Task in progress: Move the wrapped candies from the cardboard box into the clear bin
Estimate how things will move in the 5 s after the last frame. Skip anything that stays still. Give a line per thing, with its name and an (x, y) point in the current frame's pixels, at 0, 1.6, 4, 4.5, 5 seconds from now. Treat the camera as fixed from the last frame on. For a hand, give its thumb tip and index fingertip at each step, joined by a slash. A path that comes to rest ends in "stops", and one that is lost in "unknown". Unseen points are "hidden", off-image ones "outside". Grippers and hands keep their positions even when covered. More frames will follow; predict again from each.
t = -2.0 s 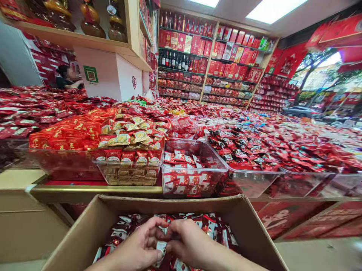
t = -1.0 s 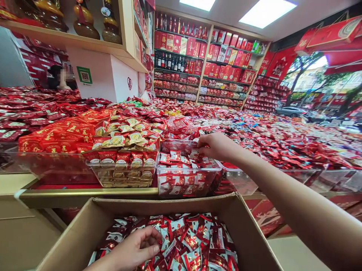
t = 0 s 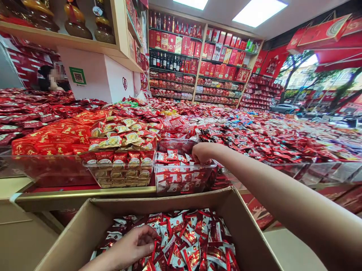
left hand: (156, 248)/(158, 242) (163, 218)/(173, 215) (187, 174)/(192, 166) stops

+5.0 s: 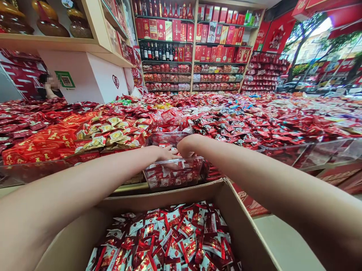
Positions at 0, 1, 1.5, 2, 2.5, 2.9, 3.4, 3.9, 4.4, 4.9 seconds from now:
red and white wrapped candy: hidden hidden hidden hidden hidden hidden (161, 217) (164, 228) (166, 233) hidden
left hand: (180, 171)/(185, 160) (180, 171)/(185, 158) (180, 170)/(185, 158) (184, 149)/(185, 148) outside/(162, 244) (154, 238)/(160, 225) (163, 227)/(168, 226) (161, 231)/(166, 235) (154, 226)/(159, 237) (146, 233)/(152, 228)
right hand: (188, 168)/(184, 161) (177, 169)/(180, 164) (190, 168)/(187, 165) (183, 147)/(182, 148) (199, 246)/(184, 217) (183, 220)/(178, 211) (168, 212)/(173, 212) (169, 217)/(168, 213) (175, 234)/(174, 228) (195, 227)/(193, 227)

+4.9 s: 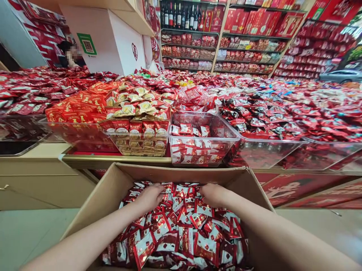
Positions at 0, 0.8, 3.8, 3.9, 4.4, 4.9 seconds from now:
left hand: (162, 197)/(167, 194) (181, 191)/(181, 197) (161, 227)/(167, 207) (163, 222)/(167, 207) (172, 191)/(171, 190) (178, 189)/(181, 198)
right hand: (208, 200)/(205, 200) (190, 187)/(190, 190) (193, 111)/(192, 113) (185, 106)/(184, 108) (186, 196)/(185, 181) (185, 185)/(186, 191)

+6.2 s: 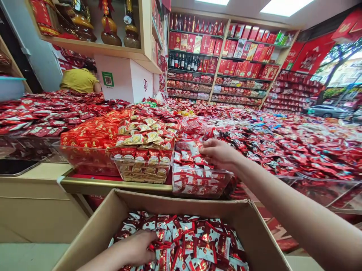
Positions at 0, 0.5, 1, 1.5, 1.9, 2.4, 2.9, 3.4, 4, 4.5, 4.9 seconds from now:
red and white wrapped candy: (196, 149) (181, 148) hidden hidden hidden hidden hidden hidden hidden hidden hidden
red and white wrapped candy: hidden hidden hidden (169, 223) (178, 220) (178, 224) (183, 193) (185, 157) hidden hidden hidden
left hand: (154, 257)/(158, 244) (149, 258)/(153, 249) (148, 258)/(152, 249) (165, 213)/(164, 216) (173, 210)/(173, 213) (179, 229)/(180, 220) (164, 210)/(171, 215) (169, 241)/(171, 233) (167, 245)/(171, 239) (165, 254)/(172, 246) (161, 249)/(168, 240)
right hand: (199, 151)/(205, 147) (178, 154)/(183, 151) (182, 155)/(186, 154) (182, 159)/(181, 158) (181, 226)/(182, 223) (181, 232)/(178, 218) (195, 191)/(194, 186) (184, 161)/(188, 158) (184, 163)/(185, 162) (183, 159)/(182, 156) (182, 157)/(177, 153)

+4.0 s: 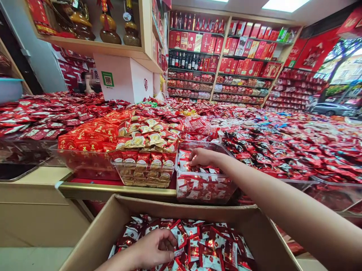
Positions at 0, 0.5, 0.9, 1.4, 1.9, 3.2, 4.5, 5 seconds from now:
red and white wrapped candy: hidden hidden hidden hidden (169, 238) (181, 235) hidden (202, 161)
left hand: (172, 257)/(176, 250) (170, 267)/(177, 257) (166, 261)/(173, 250) (158, 260)/(168, 230) (171, 249)/(173, 230) (182, 242)/(180, 212) outside/(162, 261) outside/(163, 260)
right hand: (188, 167)/(189, 165) (187, 162)/(186, 159) (186, 160)/(180, 155) (189, 154)/(185, 150) (185, 247)/(175, 229) (193, 239)/(188, 229) (214, 155)/(213, 152) (208, 169)/(202, 160)

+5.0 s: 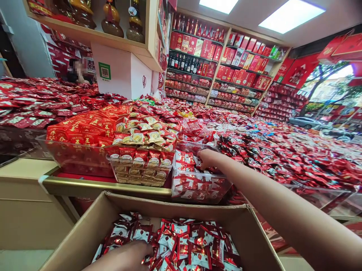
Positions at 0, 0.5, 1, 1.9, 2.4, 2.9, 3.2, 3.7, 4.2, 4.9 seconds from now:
red and white wrapped candy: hidden hidden hidden hidden hidden (179, 224) (179, 227) (173, 226) (172, 230) (178, 221)
left hand: outside/(153, 258) (148, 266)/(155, 255) (147, 263)/(157, 247) (144, 270)/(161, 243) (153, 243)/(159, 240) (172, 220)/(170, 222) (172, 221)/(173, 222) (175, 233)/(175, 229) (173, 227)/(174, 235) outside
right hand: (203, 169)/(198, 160) (200, 169)/(195, 156) (201, 171)/(196, 155) (200, 163)/(196, 155) (199, 154)/(196, 151) (186, 240)/(183, 211) (186, 224)/(184, 222) (180, 230)/(181, 228) (178, 242)/(179, 234) (197, 244)/(190, 244)

